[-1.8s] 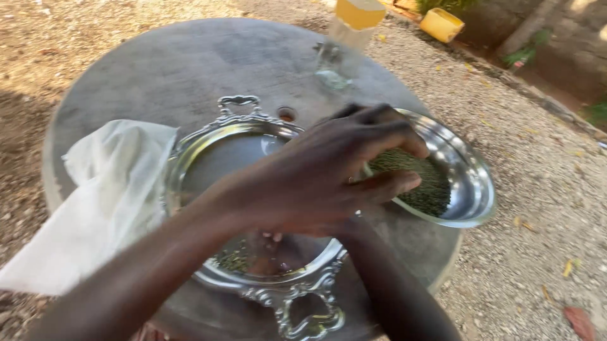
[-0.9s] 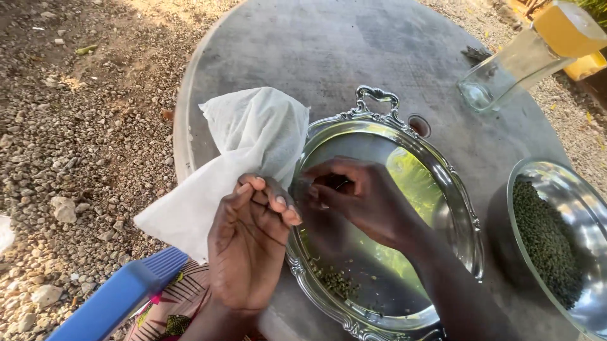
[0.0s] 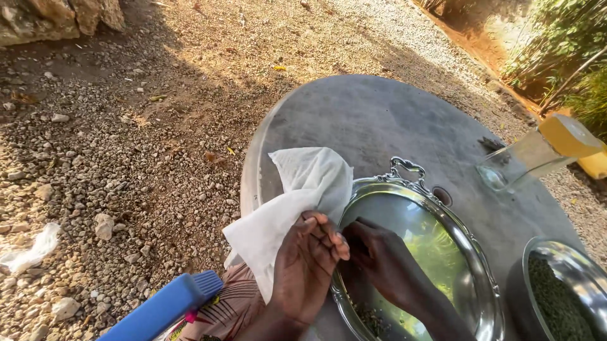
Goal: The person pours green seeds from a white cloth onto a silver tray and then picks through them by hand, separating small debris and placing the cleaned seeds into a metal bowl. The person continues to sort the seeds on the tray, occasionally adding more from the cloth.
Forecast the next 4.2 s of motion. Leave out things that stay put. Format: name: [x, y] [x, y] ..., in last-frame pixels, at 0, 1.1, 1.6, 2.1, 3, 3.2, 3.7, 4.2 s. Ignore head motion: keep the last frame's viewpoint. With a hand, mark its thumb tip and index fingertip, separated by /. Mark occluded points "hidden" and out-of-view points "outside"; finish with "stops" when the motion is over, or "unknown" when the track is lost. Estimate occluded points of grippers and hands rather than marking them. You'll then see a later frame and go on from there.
left hand: [312, 222]/[325, 223] [332, 222]/[345, 226] [350, 234]/[363, 240] stops
right hand: [350, 255]/[352, 254] [365, 293]/[363, 291] [378, 284]/[374, 279] [400, 270]/[396, 274] [367, 290]/[372, 287] [367, 287]/[366, 291] [387, 293]/[382, 285] [421, 301]/[430, 301]

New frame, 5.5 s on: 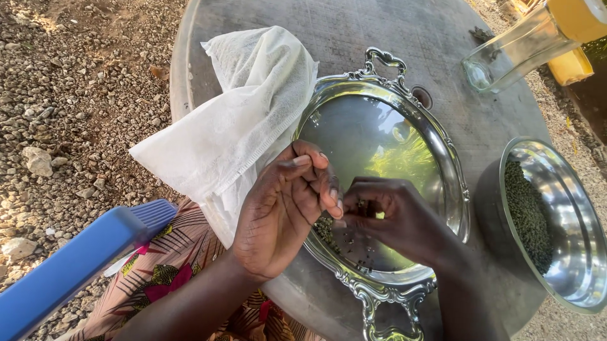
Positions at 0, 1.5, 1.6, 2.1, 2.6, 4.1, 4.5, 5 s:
left hand: [304, 161]/[322, 170] [261, 145]/[275, 148] [256, 142]/[271, 144] [257, 143]/[273, 147] [263, 144]/[278, 148] [259, 147]/[274, 154] stops
right hand: [334, 230]/[343, 224] [362, 201]/[367, 199] [370, 201]/[372, 198] [360, 215]/[364, 211] [371, 255]/[368, 244] [315, 170]/[298, 161] [393, 184]/[391, 177] [524, 208]/[525, 192]

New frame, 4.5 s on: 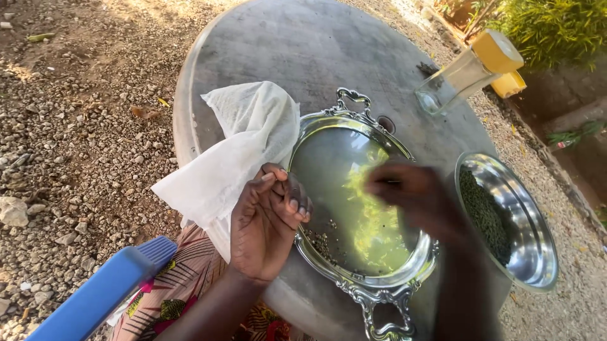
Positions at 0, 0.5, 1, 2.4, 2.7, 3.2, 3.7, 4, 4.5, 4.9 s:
left hand: [272, 180]/[282, 182] [273, 180]/[284, 183] [272, 176]/[284, 180] [279, 174]/[293, 179] [299, 198]/[314, 198] [339, 189]/[345, 187] [350, 187]/[347, 183] [336, 199]/[333, 197] [336, 189]/[335, 187] [309, 163]/[310, 161]
right hand: [374, 197]/[372, 192] [474, 206]/[473, 194] [317, 250]/[302, 237] [327, 198]/[331, 200] [346, 196]/[354, 191] [348, 188]/[339, 188] [349, 199]/[348, 199] [352, 199]/[353, 199] [358, 194]/[352, 193] [341, 208]/[347, 208]

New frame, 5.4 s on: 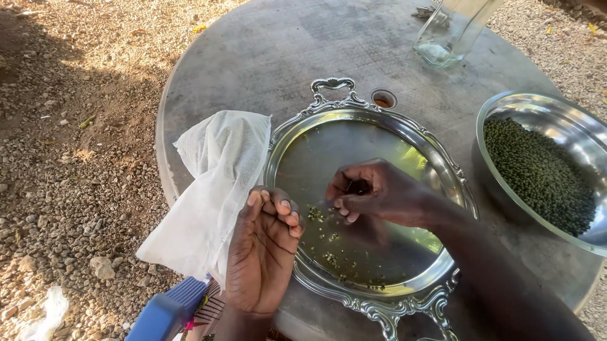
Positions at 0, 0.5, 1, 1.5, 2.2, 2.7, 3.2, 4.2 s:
small handful of green seeds: hidden hidden hidden hidden hidden [314, 214] [269, 240] [269, 244]
left hand: [258, 198]/[269, 202] [261, 203]/[271, 208] [264, 204]/[271, 211] [263, 206]/[269, 214] [264, 207]/[271, 211] [300, 207]/[302, 196] [256, 196]/[274, 173] [260, 202]/[279, 183]
right hand: [338, 207]/[331, 204] [324, 220]/[338, 221] [349, 187]/[342, 186] [329, 223]/[327, 221] [335, 232]/[333, 230] [339, 191]/[341, 192] [329, 211]/[324, 203] [332, 207]/[331, 206]

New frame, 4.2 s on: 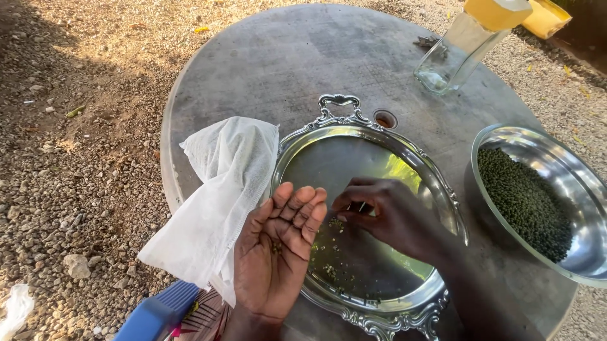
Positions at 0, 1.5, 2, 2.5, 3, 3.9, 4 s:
right hand: [337, 216]/[336, 215] [342, 222]/[346, 220] [336, 216]/[338, 215] [340, 215]/[348, 216] [326, 214]/[324, 214] [345, 234]/[347, 229] [341, 243]/[346, 235]

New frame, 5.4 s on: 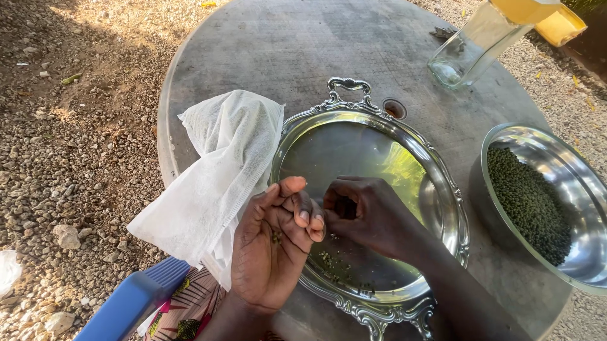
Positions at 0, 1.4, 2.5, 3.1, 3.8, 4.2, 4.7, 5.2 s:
right hand: [325, 222]/[333, 219] [322, 266]/[332, 259] [334, 249]/[325, 241] [345, 274]/[355, 267] [340, 273]/[348, 268] [353, 253]/[355, 254] [330, 272]/[336, 270] [344, 266]/[352, 267]

